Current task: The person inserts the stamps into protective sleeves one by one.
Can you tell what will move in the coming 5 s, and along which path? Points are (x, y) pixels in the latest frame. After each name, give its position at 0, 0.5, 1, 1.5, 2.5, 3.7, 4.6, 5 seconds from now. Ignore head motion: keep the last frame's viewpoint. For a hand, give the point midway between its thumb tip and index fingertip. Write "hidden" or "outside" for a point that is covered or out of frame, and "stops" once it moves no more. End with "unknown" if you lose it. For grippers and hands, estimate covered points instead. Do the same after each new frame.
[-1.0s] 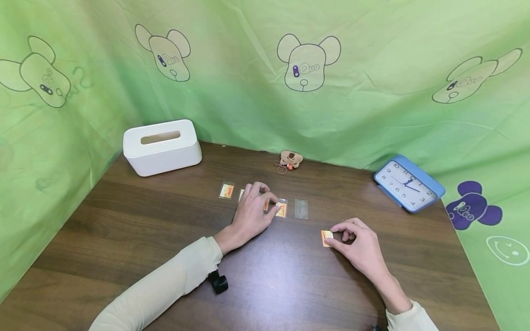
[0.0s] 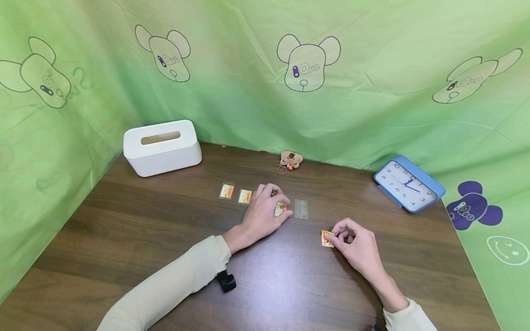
orange and yellow stamp: (327, 239) (324, 239) (323, 240) (322, 239) (319, 236) (307, 233) (298, 224) (297, 223)
clear plastic stamp sleeve: (301, 210) (301, 210) (301, 213) (302, 212) (293, 213) (283, 223) stops
left hand: (295, 211) (309, 208) (308, 213) (311, 213) (298, 213) (280, 227) stops
right hand: (335, 238) (329, 237) (329, 239) (329, 238) (329, 238) (316, 234) (309, 227) (308, 226)

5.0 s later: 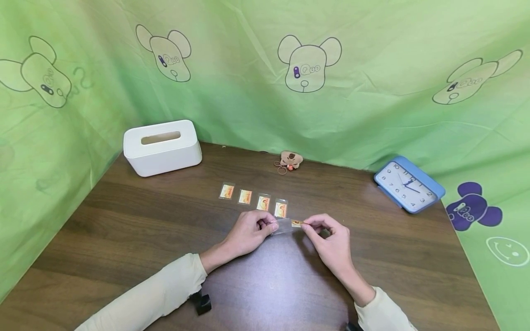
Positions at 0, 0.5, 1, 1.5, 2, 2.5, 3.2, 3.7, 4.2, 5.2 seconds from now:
right hand: (308, 226) (304, 228) (302, 229) (301, 232) (301, 234) (301, 234) (300, 232) (298, 232) (299, 231) (307, 227)

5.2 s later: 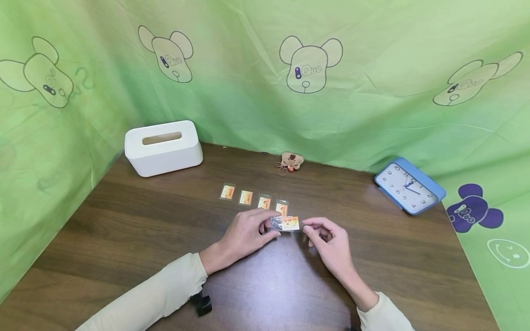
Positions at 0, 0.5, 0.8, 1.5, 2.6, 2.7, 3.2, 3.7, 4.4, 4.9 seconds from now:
right hand: (308, 227) (307, 230) (305, 231) (302, 234) (305, 231) (305, 231) (304, 231) (301, 233) stops

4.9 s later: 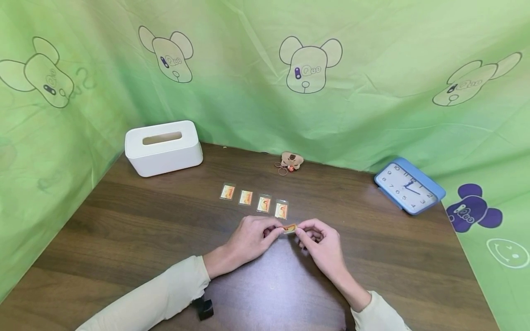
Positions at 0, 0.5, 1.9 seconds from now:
orange and yellow stamp: (289, 228) (294, 230) (298, 213)
clear plastic stamp sleeve: (289, 228) (294, 230) (298, 212)
left hand: (288, 233) (289, 239) (281, 245)
right hand: (300, 232) (303, 226) (304, 208)

